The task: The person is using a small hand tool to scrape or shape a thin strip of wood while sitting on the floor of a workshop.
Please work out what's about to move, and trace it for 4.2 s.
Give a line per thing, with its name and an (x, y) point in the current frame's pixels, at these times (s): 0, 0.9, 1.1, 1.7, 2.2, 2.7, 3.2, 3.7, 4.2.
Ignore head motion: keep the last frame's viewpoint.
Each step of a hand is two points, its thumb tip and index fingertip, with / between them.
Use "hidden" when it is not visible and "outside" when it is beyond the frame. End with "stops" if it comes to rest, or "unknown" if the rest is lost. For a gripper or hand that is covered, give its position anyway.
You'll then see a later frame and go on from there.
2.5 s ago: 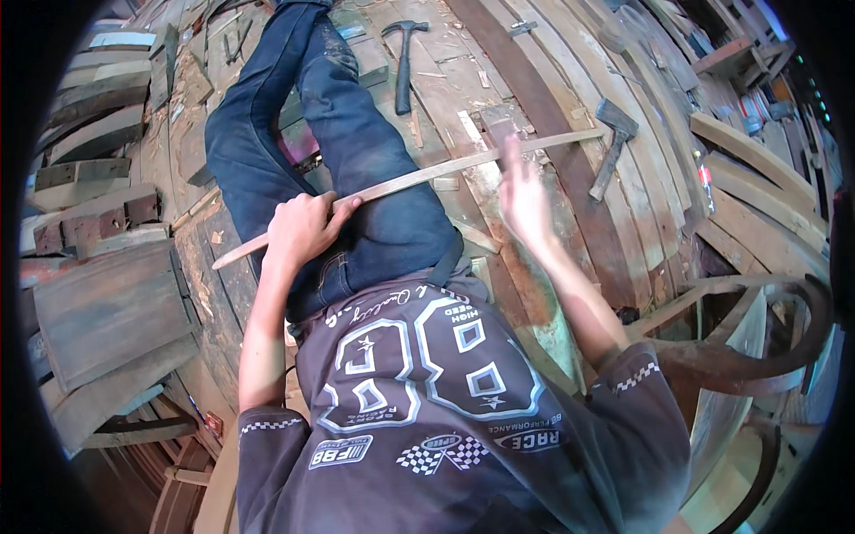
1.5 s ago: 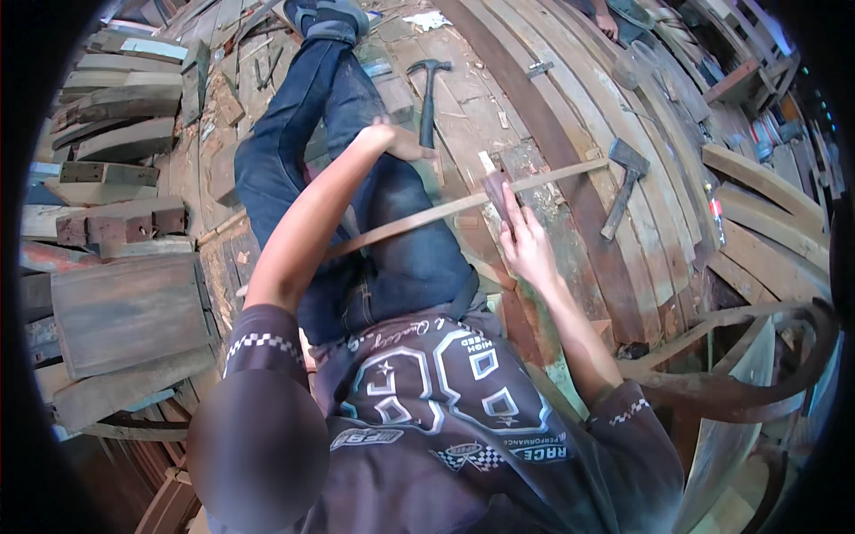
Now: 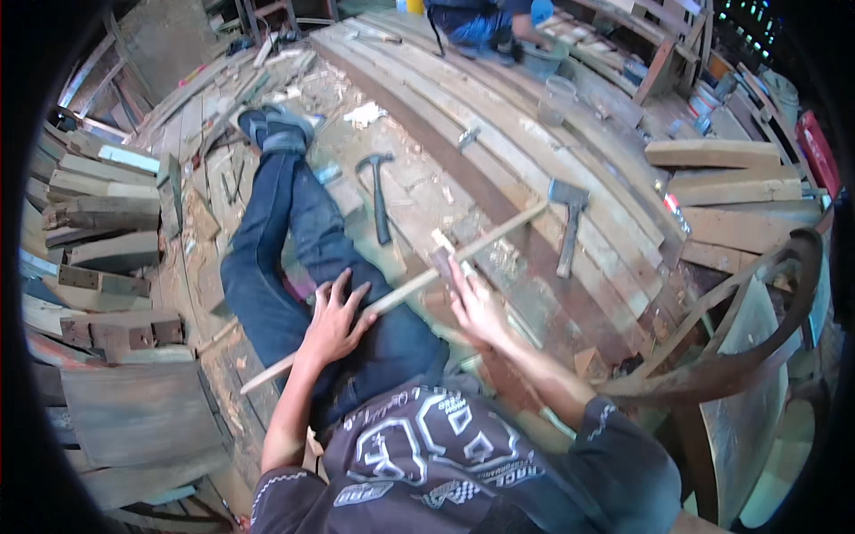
long thin pointed wooden strip: (405, 290) (401, 296) (400, 297) (395, 301) (382, 311) (372, 316) (380, 307) (362, 307) (233, 251)
flat brown scraping hand tool: (448, 271) (412, 299) (501, 235) (498, 235) (536, 222) (523, 220) (452, 257) (564, 214) (527, 237)
right hand: (455, 298)/(454, 259) (443, 311)/(426, 269) (492, 262)/(497, 221) (496, 257)/(501, 218) (529, 237)/(530, 204) (525, 240)/(520, 207) (466, 271)/(452, 234) (565, 217)/(567, 203) (527, 239)/(522, 235)

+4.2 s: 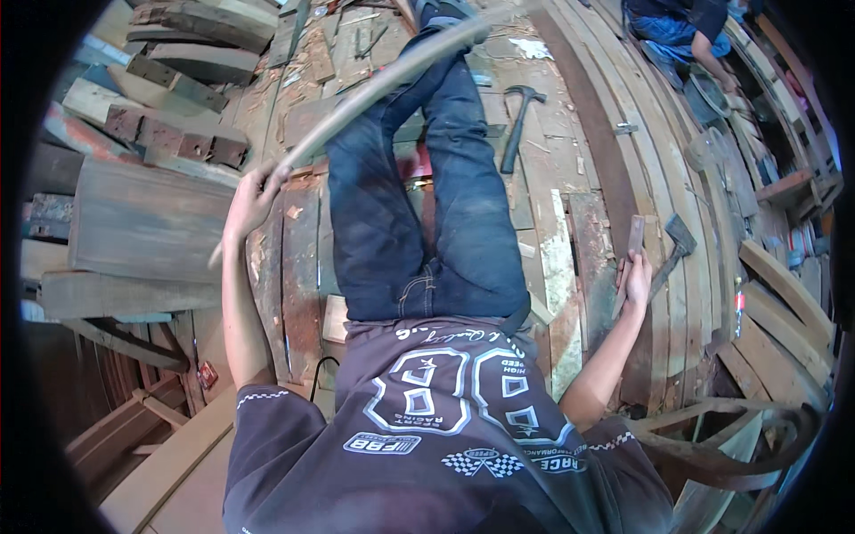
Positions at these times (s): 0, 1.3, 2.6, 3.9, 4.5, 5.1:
long thin pointed wooden strip: (363, 97) (287, 226) (279, 220) (286, 231) (286, 235) (276, 215)
flat brown scraping hand tool: (633, 248) (582, 241) (573, 242) (564, 250) (561, 250) (552, 249)
left hand: (294, 175)/(285, 178) (284, 237)/(271, 230) (325, 186)/(312, 174) (300, 239)/(283, 231) (301, 246)/(288, 236) (291, 185)/(283, 172)
right hand: (633, 250)/(629, 244) (577, 248)/(585, 238) (568, 252)/(578, 239) (559, 256)/(573, 244) (559, 256)/(573, 241) (549, 262)/(559, 249)

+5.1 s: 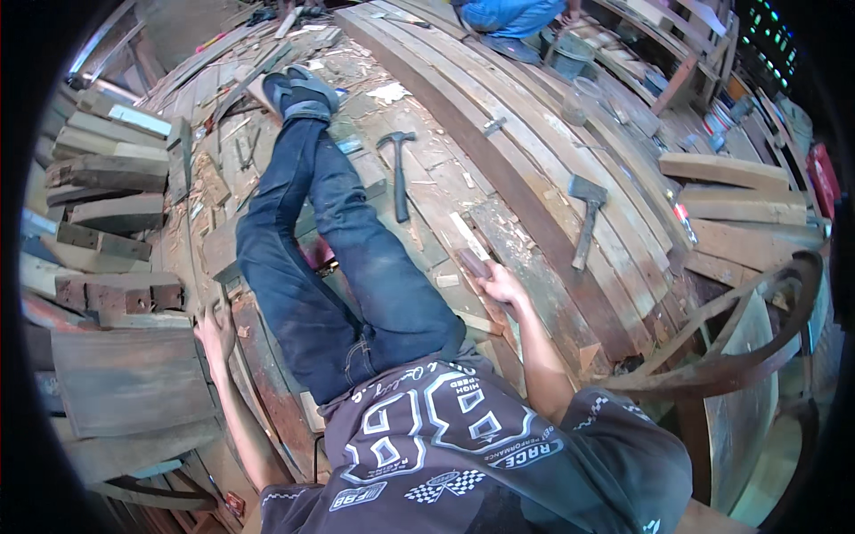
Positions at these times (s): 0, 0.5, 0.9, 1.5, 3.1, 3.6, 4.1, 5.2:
flat brown scraping hand tool: (477, 267) (481, 266) (478, 269) (470, 274) (469, 272) (471, 272) (468, 273) (468, 251)
left hand: (228, 308)/(218, 298) (401, 517)/(433, 469) (409, 503)/(425, 478) (610, 459)/(595, 421) unknown
right hand: (478, 279)/(484, 264) (482, 280)/(489, 259) (478, 283)/(485, 265) (473, 290)/(477, 271) (470, 287)/(475, 268) (472, 287)/(477, 268) (470, 287)/(474, 268) (470, 265)/(473, 246)

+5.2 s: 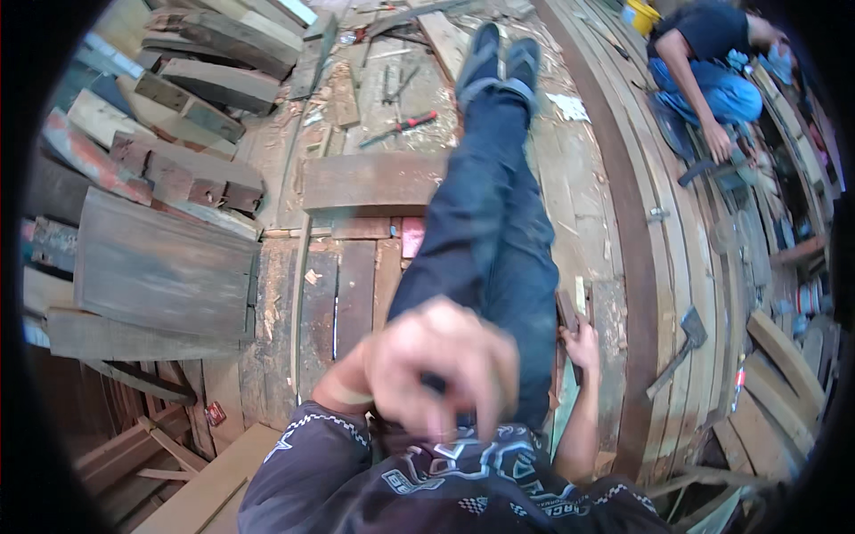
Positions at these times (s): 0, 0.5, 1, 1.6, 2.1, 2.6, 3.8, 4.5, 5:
flat brown scraping hand tool: (569, 315) (579, 313) (579, 316) (574, 312) (564, 316) (552, 314) (566, 323) (582, 318) (593, 315)
left hand: (448, 429)/(477, 414) (398, 179)/(384, 160) (402, 192)/(383, 168) (399, 194)/(383, 167) unknown
right hand: (564, 330)/(575, 312) (574, 330)/(587, 313) (572, 328)/(581, 310) (571, 328)/(583, 311) (559, 333)/(569, 316) (547, 332)/(557, 316) (562, 336)/(574, 319) (581, 321)/(584, 303) (581, 321)/(586, 302)

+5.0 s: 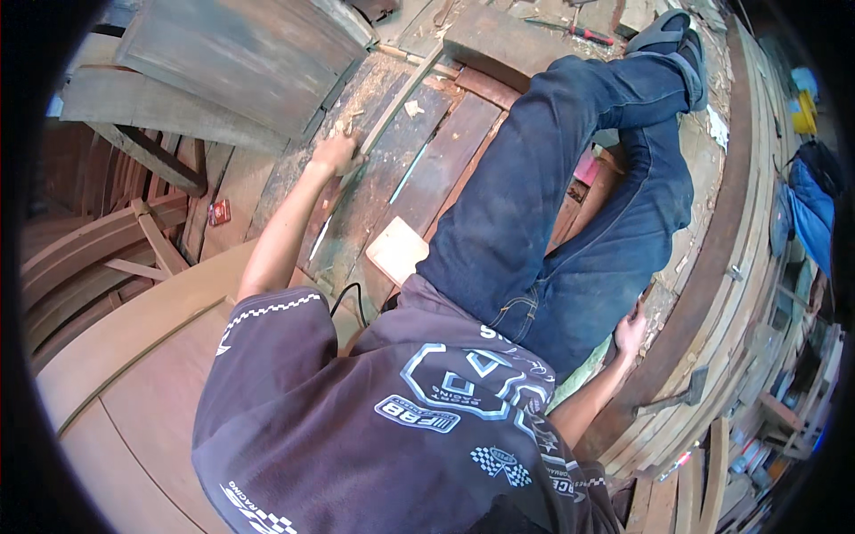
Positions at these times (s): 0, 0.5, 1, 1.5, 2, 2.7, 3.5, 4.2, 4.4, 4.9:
long thin pointed wooden strip: (381, 127) (380, 46) (412, 20) (592, 243) (569, 269) (551, 267) (638, 329) (633, 279) (643, 287) (655, 311)
flat brown scraping hand tool: (636, 310) (635, 309) (641, 310) (644, 345) (623, 332) (623, 338) (618, 327) (614, 318) (618, 321) (616, 330)
left hand: (364, 156)/(353, 147) (320, 98)/(312, 104) (355, 80)/(348, 75) (528, 231)/(520, 199) (524, 257)/(526, 224) (510, 258)/(509, 216) (538, 270)/(542, 245) (517, 208)/(531, 180) (532, 208)/(542, 183) (557, 232)/(557, 218)
right hand: (624, 308)/(637, 295) (622, 310)/(638, 303) (629, 315)/(648, 309) (632, 355)/(648, 348) (614, 343)/(627, 336) (613, 341)/(629, 335) (605, 333)/(618, 329) (602, 331)/(609, 323) (608, 324)/(619, 322) (559, 310)/(561, 302)

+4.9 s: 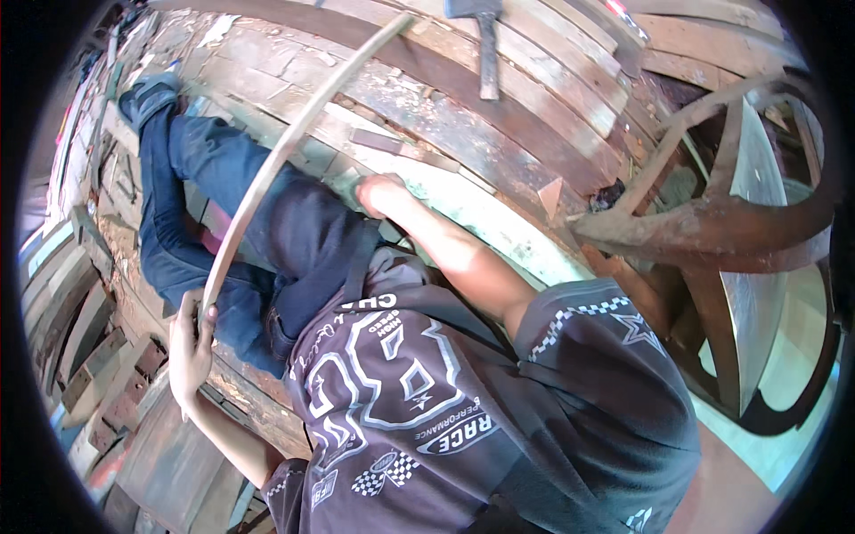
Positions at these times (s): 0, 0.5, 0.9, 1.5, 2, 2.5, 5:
long thin pointed wooden strip: (275, 160) (261, 181) (240, 177) (226, 234) (212, 268) (229, 256) (224, 240)
left hand: (209, 306)/(207, 299) (205, 315)/(198, 303) (185, 333)/(178, 321) (213, 308)/(204, 305) stops
right hand: (374, 209)/(369, 206) (370, 197)/(366, 192) (349, 166)/(348, 150) unknown

